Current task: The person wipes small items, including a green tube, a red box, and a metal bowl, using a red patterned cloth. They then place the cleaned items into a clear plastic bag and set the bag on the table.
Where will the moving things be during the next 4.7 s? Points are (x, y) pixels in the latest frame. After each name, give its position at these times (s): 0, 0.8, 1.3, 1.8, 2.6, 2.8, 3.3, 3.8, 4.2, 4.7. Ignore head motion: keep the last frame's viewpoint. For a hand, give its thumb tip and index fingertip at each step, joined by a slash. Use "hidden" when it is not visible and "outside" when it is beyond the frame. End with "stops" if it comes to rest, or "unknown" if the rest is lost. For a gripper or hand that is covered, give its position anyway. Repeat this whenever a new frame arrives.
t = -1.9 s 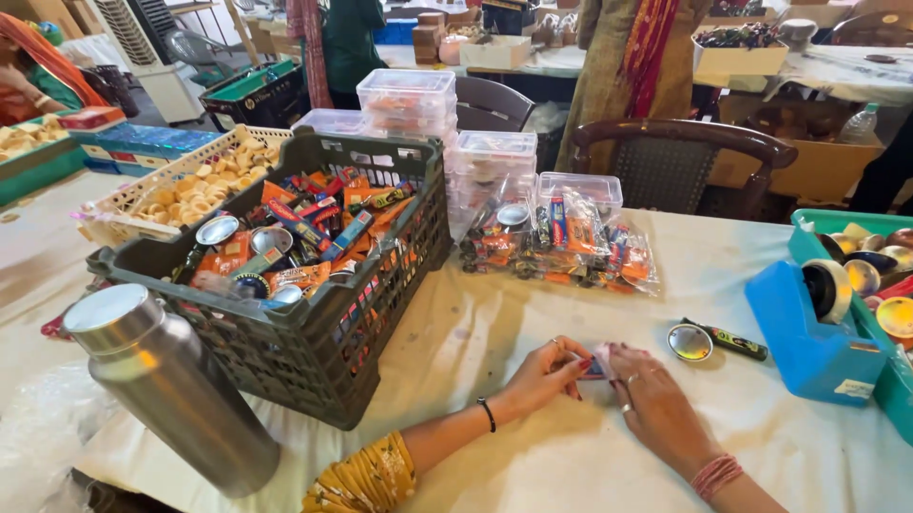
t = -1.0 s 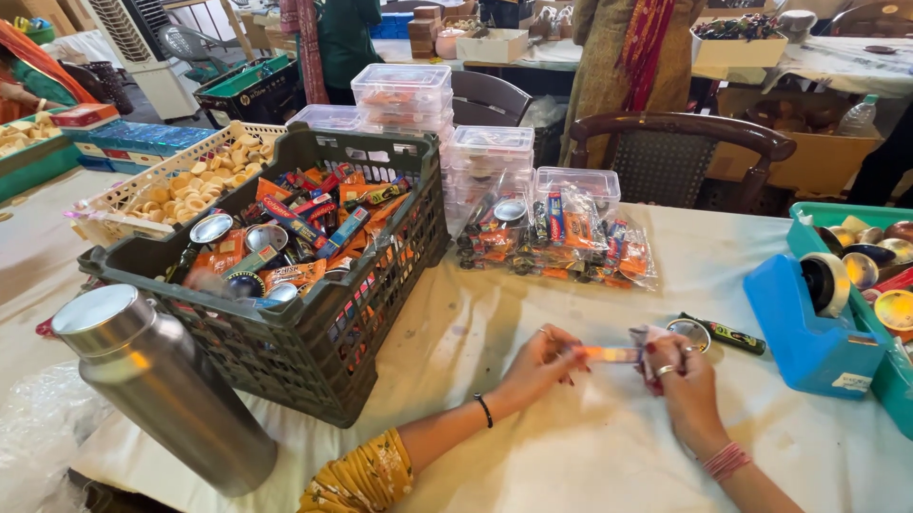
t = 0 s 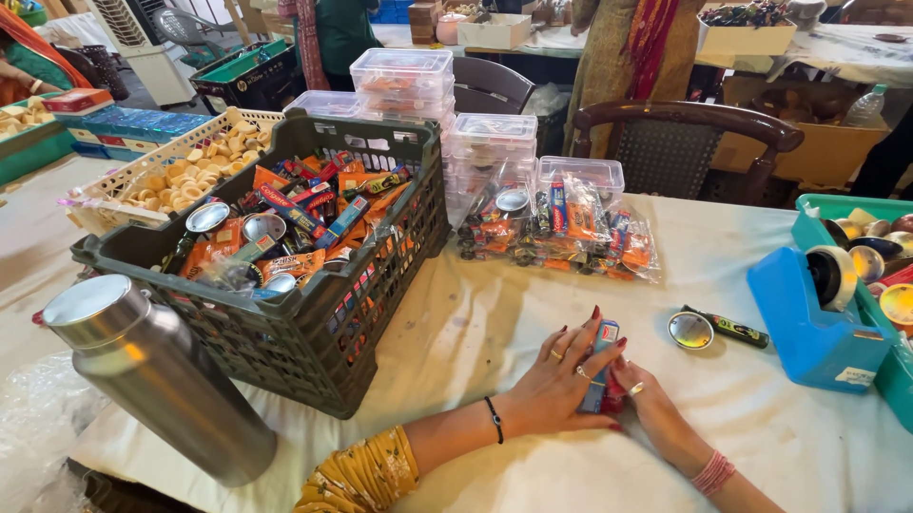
red and blue toothpaste box: (599, 366) (611, 345) (623, 396) (614, 417) (613, 421) (617, 412) (612, 411) (590, 410) (581, 352) (587, 374)
red patterned cloth: (615, 388) (651, 368) (635, 361) (638, 384) (629, 354) (630, 355) (620, 350) (593, 363) (577, 378) (593, 369)
left hand: (613, 421)/(609, 334) (605, 391)/(582, 330) (617, 447)/(613, 395) (608, 489)/(638, 384) (609, 489)/(640, 387) (612, 481)/(641, 396) (612, 477)/(631, 394) (605, 431)/(598, 347) (596, 408)/(569, 326) (611, 436)/(586, 342)
right hand: (622, 363)/(606, 373) (644, 354)/(629, 352) (662, 346)/(635, 354) (638, 365)/(613, 365) (644, 362)/(623, 356) (653, 352)/(624, 349) (645, 359)/(614, 352) (604, 388)/(594, 359) (582, 402)/(574, 380) (605, 382)/(597, 358)

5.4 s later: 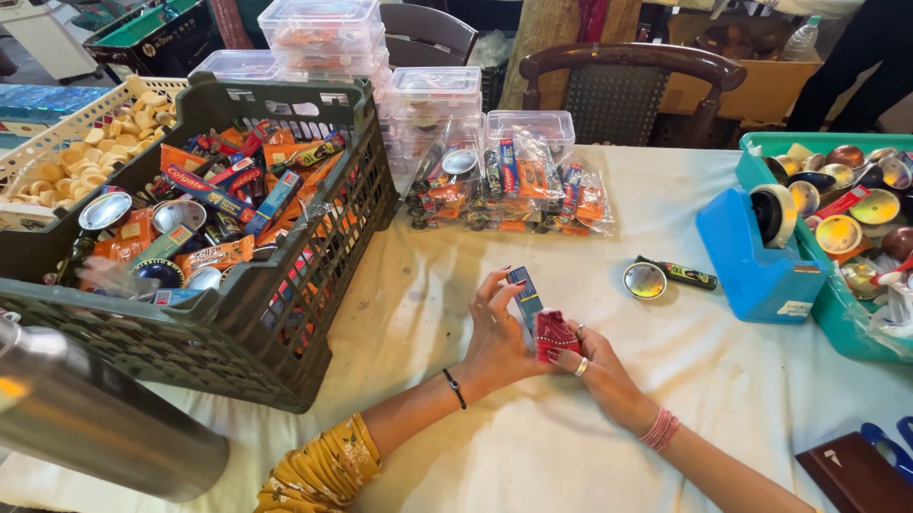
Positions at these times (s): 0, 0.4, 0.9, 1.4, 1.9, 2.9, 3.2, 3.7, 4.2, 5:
red and blue toothpaste box: (531, 309) (559, 308) (571, 327) (546, 294) (549, 297) (558, 309) (561, 308) (555, 300) (538, 300) (538, 300)
red patterned cloth: (556, 336) (599, 308) (618, 296) (625, 323) (711, 355) stops
dark green tube: (683, 275) (683, 275) (683, 275) (683, 275) (663, 271) (617, 284) stops
small metal bowl: (643, 279) (643, 279) (643, 279) (643, 279) (641, 283) (593, 308) stops
clear plastic bag: hidden hidden hidden hidden hidden hidden outside outside (541, 279) (537, 283)
left hand: (563, 359)/(518, 287) (565, 345)/(521, 271) (562, 352)/(546, 329) (547, 319)/(528, 318) (550, 328)/(531, 325) (546, 341)/(535, 318) (549, 338)/(537, 320) (546, 330)/(537, 310) (527, 307)/(527, 306) (504, 289)/(512, 274)
right hand: (555, 351)/(541, 334) (595, 320)/(588, 309) (619, 305)/(603, 305) (627, 333)/(638, 323) (653, 297)/(676, 259) outside outside outside (565, 258)/(560, 248) (578, 301)/(573, 309)

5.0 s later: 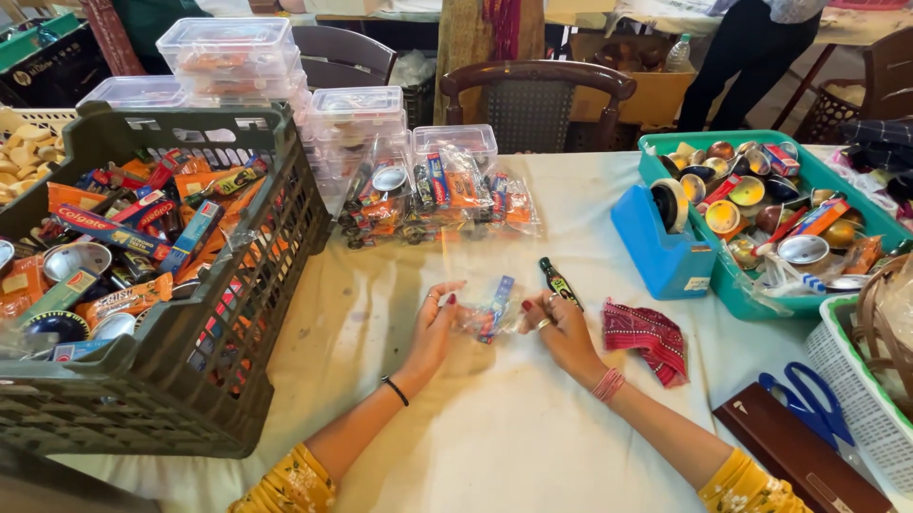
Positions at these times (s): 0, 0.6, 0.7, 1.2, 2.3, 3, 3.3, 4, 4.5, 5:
dark green tube: (559, 284) (559, 284) (559, 284) (559, 284) (568, 265) (493, 231) (515, 245) (457, 288) (449, 316) (460, 316)
clear plastic bag: (488, 292) (494, 292) (494, 291) (497, 311) (468, 338) (472, 344) (466, 342) (469, 349) (475, 350) (489, 330)
left hand: (456, 302)/(462, 286) (460, 300)/(460, 290) (463, 302)/(463, 292) (466, 306)/(462, 289) (466, 307)/(473, 314) (468, 310)/(474, 313) (461, 306)/(474, 313) (468, 314)/(480, 310) (462, 312)/(471, 315) (467, 314)/(471, 301)
right hand: (529, 306)/(525, 314) (535, 295)/(529, 298) (538, 294)/(528, 293) (539, 302)/(528, 310) (565, 277)/(583, 244) (495, 243)/(509, 182) (510, 249)/(520, 200) (472, 269)/(478, 249) (456, 280)/(465, 270) (484, 271)/(484, 262)

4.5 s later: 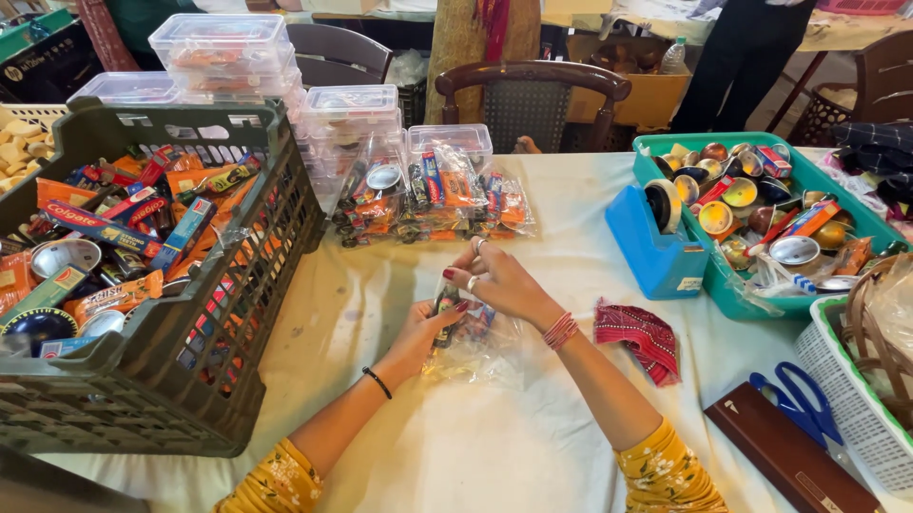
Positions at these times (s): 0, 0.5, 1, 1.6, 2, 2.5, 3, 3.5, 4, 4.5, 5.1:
red and blue toothpaste box: (482, 316) (482, 316) (482, 316) (482, 316) (482, 316) (482, 316) (501, 276) (577, 237) (548, 225) (513, 260) (497, 270)
dark green tube: (447, 313) (458, 313) (461, 322) (470, 293) (465, 295) (447, 292) (449, 292) stops
clear plastic bag: (472, 348) (486, 328) (488, 331) (487, 313) (487, 314) (478, 314) (487, 324) (484, 325) (481, 327) (483, 325) (482, 319)
left hand: (460, 309)/(469, 313) (465, 311)/(469, 298) (470, 319)/(473, 295) (470, 320)/(473, 304) (468, 321)/(468, 292) (463, 311)/(460, 298) stops
right hand: (455, 277)/(464, 267) (482, 269)/(482, 260) (473, 281)/(484, 268) (495, 263)/(496, 255) (492, 264)/(504, 263) (532, 239)/(525, 236) (513, 287)/(511, 266) (588, 231)/(590, 210) (556, 209)/(573, 185) (527, 241)/(528, 218) (516, 254)/(523, 229)

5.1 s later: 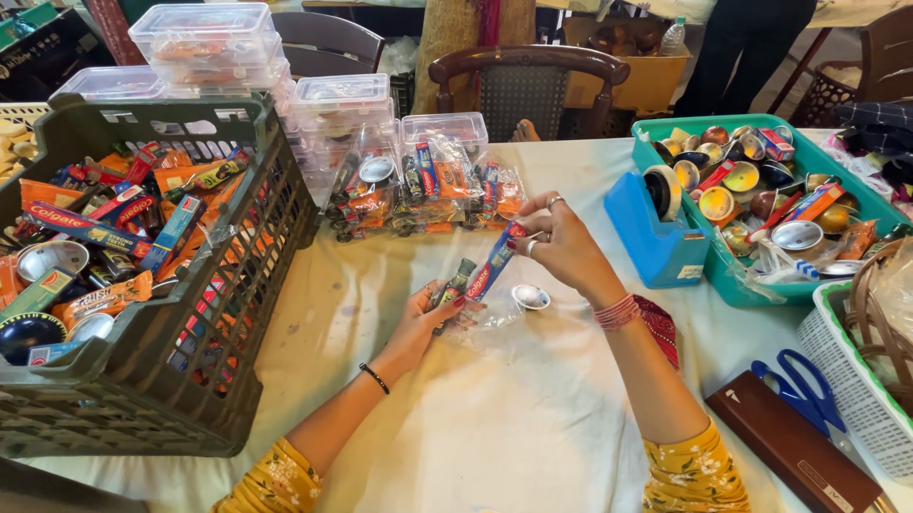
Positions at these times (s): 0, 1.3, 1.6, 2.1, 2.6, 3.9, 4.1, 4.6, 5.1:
red and blue toothpaste box: (494, 264) (458, 313) (463, 315) (463, 316) (463, 316) (479, 316) (478, 313) (481, 312) (481, 305)
dark green tube: (452, 289) (439, 313) (445, 314) (444, 315) (443, 315) (458, 319) (457, 316) (460, 314) (463, 311)
small metal bowl: (529, 296) (528, 290) (533, 222) (494, 243) (491, 299) (509, 339) (509, 336) (508, 330) (511, 327)
left hand: (457, 302)/(462, 291) (469, 311)/(461, 294) (470, 313)/(468, 292) (469, 316)/(467, 287) (471, 314)/(468, 289) (460, 302)/(470, 292) (458, 297)/(469, 286) (460, 300)/(466, 280) (471, 316)/(447, 270)
right hand: (515, 244)/(522, 218) (534, 300)/(521, 281) (547, 238)/(529, 214) (505, 244)/(497, 226) (504, 261)/(493, 254) (510, 268)/(524, 212) (528, 303)/(546, 255) (527, 381)/(520, 325) (533, 379)/(537, 314)

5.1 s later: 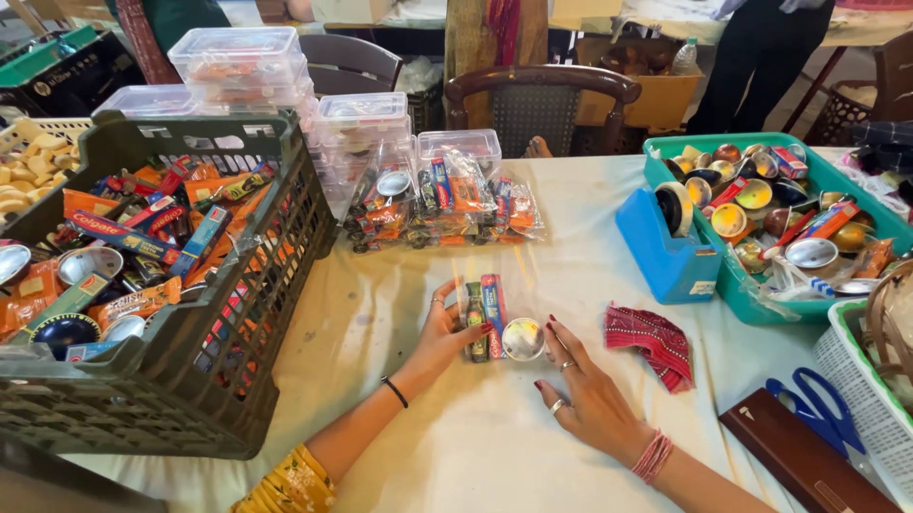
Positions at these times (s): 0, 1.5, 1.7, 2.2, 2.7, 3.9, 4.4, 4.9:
red and blue toothpaste box: (494, 316) (438, 161) (478, 167) (510, 187) hidden (512, 189) (503, 198) hidden
dark green tube: (475, 322) (419, 165) (458, 167) (491, 172) hidden hidden hidden hidden
small metal bowl: (522, 338) (463, 178) (501, 186) (523, 206) hidden (530, 208) (520, 205) hidden
clear plastic bag: (501, 316) (448, 162) (486, 164) (514, 187) (529, 210) (515, 204) stops
left hand: (484, 327)/(461, 281) (425, 153)/(404, 142) (466, 160)/(445, 148) (501, 178)/(486, 173) (528, 198)/(526, 170) (532, 238)/(520, 193) (511, 241)/(505, 190) (521, 242)/(520, 187)
right hand: (543, 390)/(548, 326) (549, 397)/(545, 345) (550, 396)/(545, 344) (541, 398)/(539, 348) stops

